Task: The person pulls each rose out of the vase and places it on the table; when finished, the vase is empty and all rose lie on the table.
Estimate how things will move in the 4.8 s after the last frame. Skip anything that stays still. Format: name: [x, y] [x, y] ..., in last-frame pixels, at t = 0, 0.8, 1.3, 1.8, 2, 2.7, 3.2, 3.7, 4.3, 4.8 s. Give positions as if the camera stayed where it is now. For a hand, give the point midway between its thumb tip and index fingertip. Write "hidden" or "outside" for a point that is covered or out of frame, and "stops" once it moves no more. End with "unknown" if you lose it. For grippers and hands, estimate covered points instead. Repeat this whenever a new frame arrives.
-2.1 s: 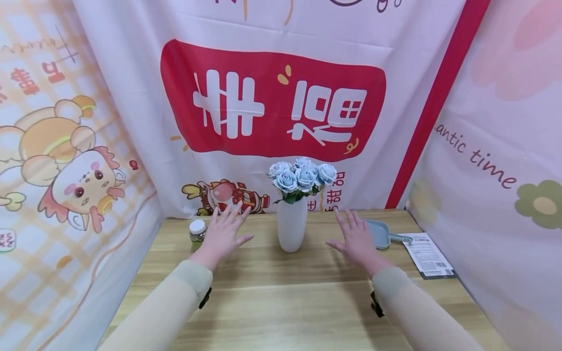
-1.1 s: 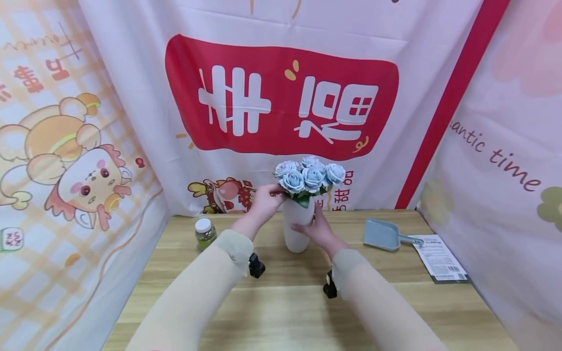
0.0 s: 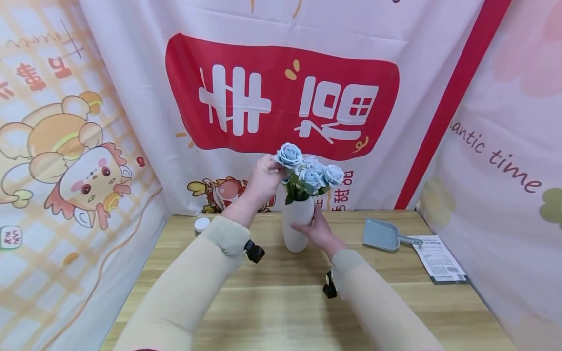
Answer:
light blue rose: [289, 157] [183, 150] [177, 235] [187, 257] stops
light blue rose: [286, 172] [286, 172] [286, 172] [286, 172] [286, 172] [286, 172] [286, 172] [285, 173] [282, 158] [265, 144]
left hand: [285, 165] [196, 161] [174, 245] [180, 266] [181, 267] [191, 214] [271, 194] [288, 186] [282, 167] [267, 149]

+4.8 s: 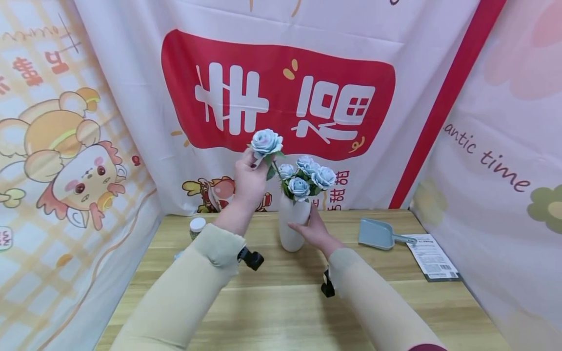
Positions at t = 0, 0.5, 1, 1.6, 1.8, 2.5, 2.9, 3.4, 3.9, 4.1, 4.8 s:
light blue rose: [266, 144] [210, 144] [200, 216] [215, 255] [215, 258] [219, 259] stops
light blue rose: [299, 187] [299, 187] [299, 187] [299, 187] [299, 187] [299, 187] [299, 187] [300, 188] [300, 179] [300, 167] [249, 133]
left hand: [267, 148] [214, 154] [197, 228] [209, 267] [210, 269] [214, 232] [272, 197] [294, 199] [293, 183] [295, 171] [254, 141]

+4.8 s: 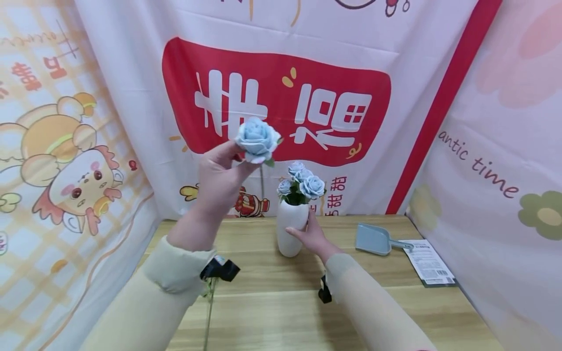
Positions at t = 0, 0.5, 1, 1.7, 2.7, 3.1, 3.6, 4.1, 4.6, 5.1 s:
light blue rose: [257, 140] [227, 196] [241, 247] [243, 263] hidden hidden hidden [246, 263] stops
light blue rose: [313, 187] [313, 187] [313, 187] [313, 187] [313, 187] [314, 186] [306, 176] [297, 146] [262, 139] [260, 216]
left hand: [255, 147] [227, 209] [237, 258] [237, 273] [287, 202] [302, 201] [298, 185] [292, 157] [262, 155] [258, 233]

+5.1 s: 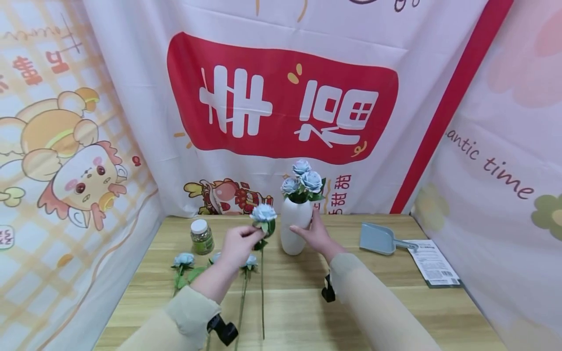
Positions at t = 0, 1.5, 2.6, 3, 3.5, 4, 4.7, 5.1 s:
light blue rose: [263, 214] [272, 261] stops
light blue rose: [311, 181] [311, 181] [311, 181] [311, 181] [305, 185] [316, 172] [390, 120] [348, 173]
left hand: [262, 232] [266, 247] [289, 214] stops
right hand: [295, 215] [295, 214] [310, 216] [315, 192] [304, 194] [307, 183] [366, 141] [343, 198]

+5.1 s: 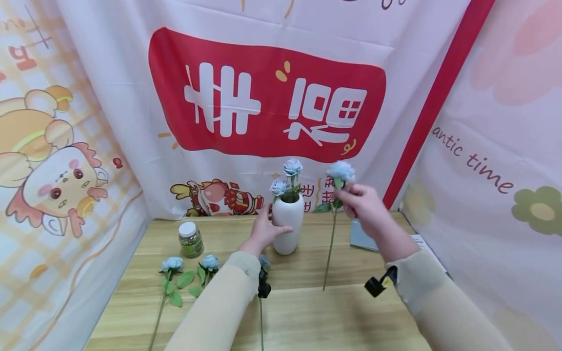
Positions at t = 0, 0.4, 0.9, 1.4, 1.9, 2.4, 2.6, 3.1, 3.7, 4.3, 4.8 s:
light blue rose: [341, 174] [314, 228] [302, 262] stops
light blue rose: [292, 167] [292, 167] [292, 167] [292, 167] [292, 167] [292, 167] [293, 178] [309, 160] [360, 113] [363, 162] [340, 208]
right hand: [335, 197] [307, 245] [297, 278] [301, 278] [311, 223] [292, 182] [288, 184] [301, 164] [345, 119] [349, 171] [337, 221]

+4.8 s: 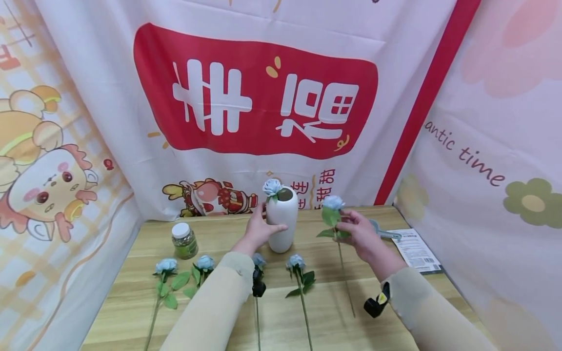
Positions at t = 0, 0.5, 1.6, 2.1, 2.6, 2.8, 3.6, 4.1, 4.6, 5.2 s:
light blue rose: [333, 205] [320, 246] [328, 256] stops
light blue rose: [272, 187] [272, 187] [272, 187] [272, 187] [273, 194] [275, 196] [298, 136] [359, 85] [379, 163] hidden
right hand: [331, 218] [322, 255] [330, 240] [297, 191] [273, 196] [270, 198] [290, 140] [342, 97] [364, 175] unknown

